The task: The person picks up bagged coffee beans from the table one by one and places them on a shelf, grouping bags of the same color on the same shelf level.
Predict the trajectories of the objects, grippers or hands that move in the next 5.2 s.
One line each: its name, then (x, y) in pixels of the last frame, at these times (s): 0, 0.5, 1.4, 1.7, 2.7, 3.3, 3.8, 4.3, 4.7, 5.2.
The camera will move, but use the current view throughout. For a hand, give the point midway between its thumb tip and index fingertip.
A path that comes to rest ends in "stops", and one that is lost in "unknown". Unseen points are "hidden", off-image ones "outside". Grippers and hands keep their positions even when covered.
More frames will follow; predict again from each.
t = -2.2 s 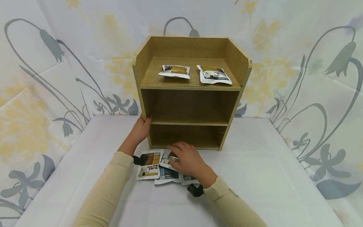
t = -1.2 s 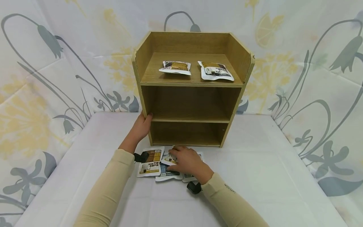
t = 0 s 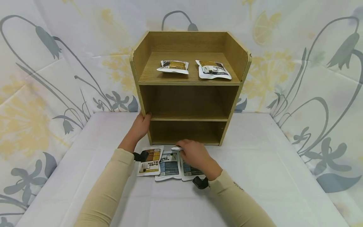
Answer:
orange and white coffee bag: (181, 149) (182, 144) (179, 134) (179, 129) (194, 114) (203, 114) (204, 113) (205, 109) (205, 106) (205, 104)
right hand: (180, 147) (181, 144) (180, 132) (182, 127) (198, 114) (203, 115) (204, 115) (202, 113) (201, 110) (201, 107)

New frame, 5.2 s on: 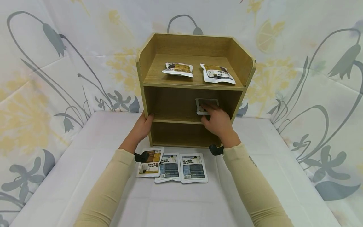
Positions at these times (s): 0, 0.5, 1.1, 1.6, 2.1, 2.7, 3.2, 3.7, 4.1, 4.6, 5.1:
right hand: (204, 110) (205, 112) (201, 122) (195, 129) (182, 139) (169, 146) (162, 151) (155, 159) (150, 165) stops

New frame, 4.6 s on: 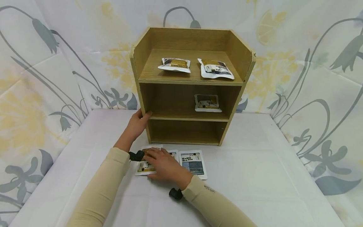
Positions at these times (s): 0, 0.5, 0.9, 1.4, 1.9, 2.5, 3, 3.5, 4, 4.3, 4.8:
orange and white coffee bag: (149, 160) (149, 160) (151, 158) (155, 157) (160, 151) (163, 143) (164, 135) (167, 127) (170, 120) (172, 119) (173, 119)
right hand: (147, 166) (148, 165) (150, 162) (153, 157) (163, 151) (169, 141) (172, 134) (176, 127) (179, 122) (178, 121) (176, 122)

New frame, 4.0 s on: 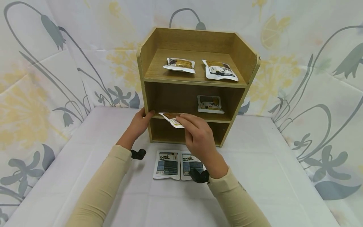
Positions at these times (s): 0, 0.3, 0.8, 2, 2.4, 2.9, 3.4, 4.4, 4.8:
orange and white coffee bag: (174, 119) (175, 119) (176, 119) (177, 110) (177, 106) stops
right hand: (183, 121) (182, 121) (180, 121) (178, 115) (176, 112) (176, 110) (175, 110) (171, 129) (169, 138)

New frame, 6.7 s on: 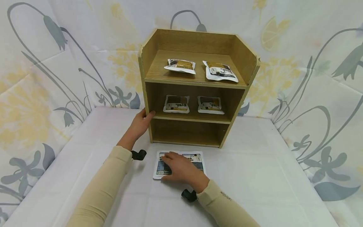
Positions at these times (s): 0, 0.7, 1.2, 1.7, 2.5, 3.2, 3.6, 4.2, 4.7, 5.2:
blue and white coffee bag: (167, 165) (169, 164) (168, 161) (168, 157) (172, 146) (171, 137) (172, 135) (172, 137) (171, 135) (171, 133)
right hand: (163, 168) (167, 167) (167, 164) (168, 159) (170, 147) (173, 136) (174, 135) (173, 138) stops

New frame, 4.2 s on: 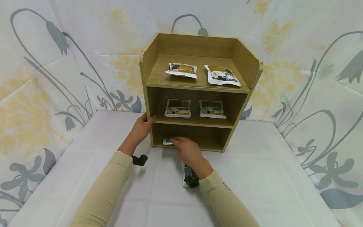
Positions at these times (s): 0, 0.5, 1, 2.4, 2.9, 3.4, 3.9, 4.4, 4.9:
blue and white coffee bag: (173, 141) (173, 139) (173, 137) stops
right hand: (174, 142) (173, 144) (173, 143) (175, 144) (175, 146) (176, 149) (179, 155) (184, 164) (188, 171)

